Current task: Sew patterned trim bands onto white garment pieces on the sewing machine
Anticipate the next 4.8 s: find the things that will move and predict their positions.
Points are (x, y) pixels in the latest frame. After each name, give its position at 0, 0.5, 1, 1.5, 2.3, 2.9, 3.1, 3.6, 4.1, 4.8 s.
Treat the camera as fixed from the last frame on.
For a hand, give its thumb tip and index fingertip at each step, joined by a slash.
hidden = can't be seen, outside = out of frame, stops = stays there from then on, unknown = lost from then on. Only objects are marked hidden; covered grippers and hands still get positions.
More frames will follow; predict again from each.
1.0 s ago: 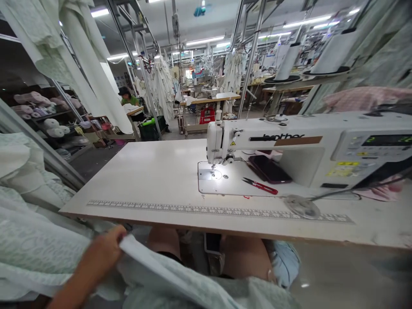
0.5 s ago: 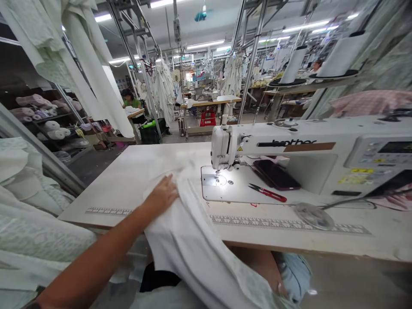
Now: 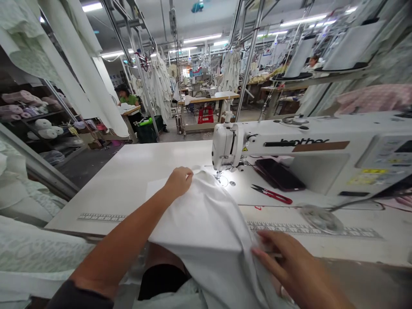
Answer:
white garment piece with patterned trim: (209, 232) (192, 222) (200, 225) (221, 300) outside (198, 286) (195, 278) (202, 240) (212, 234) (213, 226)
left hand: (192, 177)/(192, 176) (199, 174)/(196, 170) (182, 172)/(179, 177) (197, 230)/(202, 231) (210, 265)/(218, 266) (196, 236)/(196, 239) (191, 226)/(192, 233) (213, 187)/(212, 190) (213, 196)/(218, 194) (215, 187)/(218, 191)
right hand: (256, 252)/(258, 241) (244, 247)/(226, 239) (292, 282)/(265, 256) unknown

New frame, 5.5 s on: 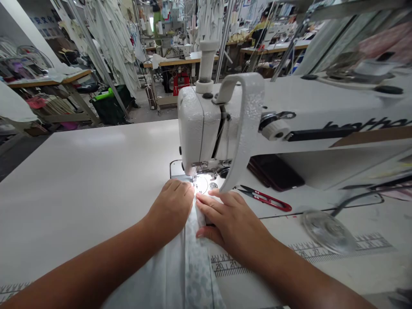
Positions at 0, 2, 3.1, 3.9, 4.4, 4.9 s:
white garment piece with patterned trim: (183, 275) hidden outside outside outside (166, 297)
left hand: (188, 197)/(189, 207) outside unknown

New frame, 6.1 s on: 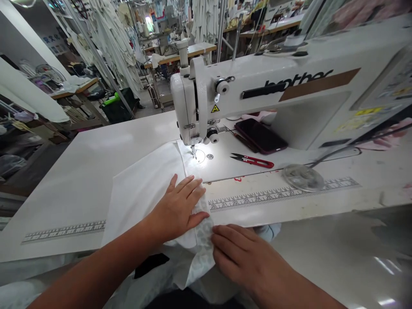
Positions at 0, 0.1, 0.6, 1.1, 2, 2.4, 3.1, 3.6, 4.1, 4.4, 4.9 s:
white garment piece with patterned trim: (164, 215) (164, 214) (163, 199) (165, 193) (161, 185) (159, 196) (156, 211) (152, 214) (154, 213) (154, 210) (152, 203)
left hand: (207, 214)/(206, 190) (206, 214)/(206, 192) (203, 199)/(205, 185) (190, 164)/(193, 163) (182, 206)/(184, 178) (182, 214)/(185, 195) (185, 269)/(183, 262) (180, 300)/(189, 289) (182, 287)/(189, 294) (188, 276)/(184, 280) (215, 245)/(214, 243)
right hand: (222, 260)/(210, 256) (222, 261)/(209, 256) (221, 232)/(209, 230) (205, 196)/(197, 192) (202, 216)/(191, 219) (201, 273)/(184, 254) (183, 280)/(173, 269) (182, 280)/(172, 275) (187, 277)/(175, 272) (190, 276)/(179, 273) (210, 278)/(202, 283)

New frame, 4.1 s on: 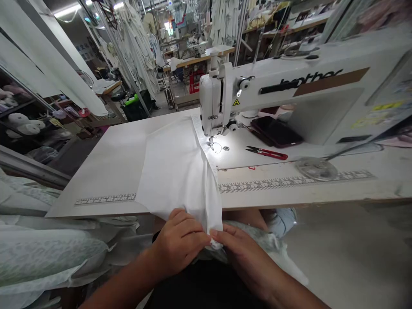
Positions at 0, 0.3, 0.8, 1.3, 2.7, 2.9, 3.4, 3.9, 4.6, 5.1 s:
white garment piece with patterned trim: (182, 185) (181, 183) (181, 177) (185, 172) (182, 179) (185, 176) (189, 183) (188, 177) (185, 169) (186, 159)
left hand: (205, 238)/(211, 242) (209, 233)/(206, 236) (234, 205)/(233, 207) (234, 203)/(238, 204) (178, 168)/(180, 158) (194, 162)/(197, 159) (211, 164)/(212, 159) (210, 160)/(211, 151) (230, 200)/(228, 202) (220, 182)/(221, 183)
right hand: (210, 230)/(199, 229) (212, 230)/(202, 231) (227, 235)/(222, 237) (246, 214)/(249, 205) (219, 237)/(215, 234) (225, 233)/(219, 234) (250, 232)/(235, 238) (244, 217)/(236, 223) (245, 201)/(230, 202) (234, 178)/(222, 179)

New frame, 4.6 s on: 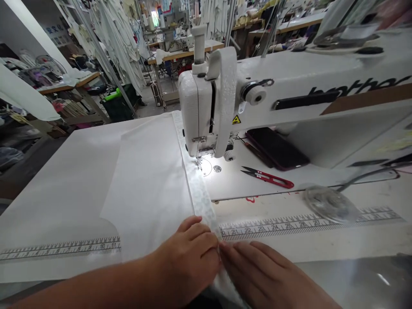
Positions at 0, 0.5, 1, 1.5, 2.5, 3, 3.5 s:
white garment piece with patterned trim: (160, 206) (161, 190) (163, 177) (163, 180) (166, 181) (164, 187) (167, 192)
left hand: (222, 263)/(218, 265) (207, 229)/(209, 229) (197, 188)/(199, 190) (194, 177)/(196, 178) (193, 166)/(196, 169) (191, 171)/(197, 169) (193, 187)/(197, 188)
right hand: (246, 283)/(222, 263) (228, 236)/(210, 223) (209, 196)/(207, 192) (215, 180)/(195, 170) (205, 208)/(203, 196) (208, 203)/(202, 188) (215, 179)/(211, 178)

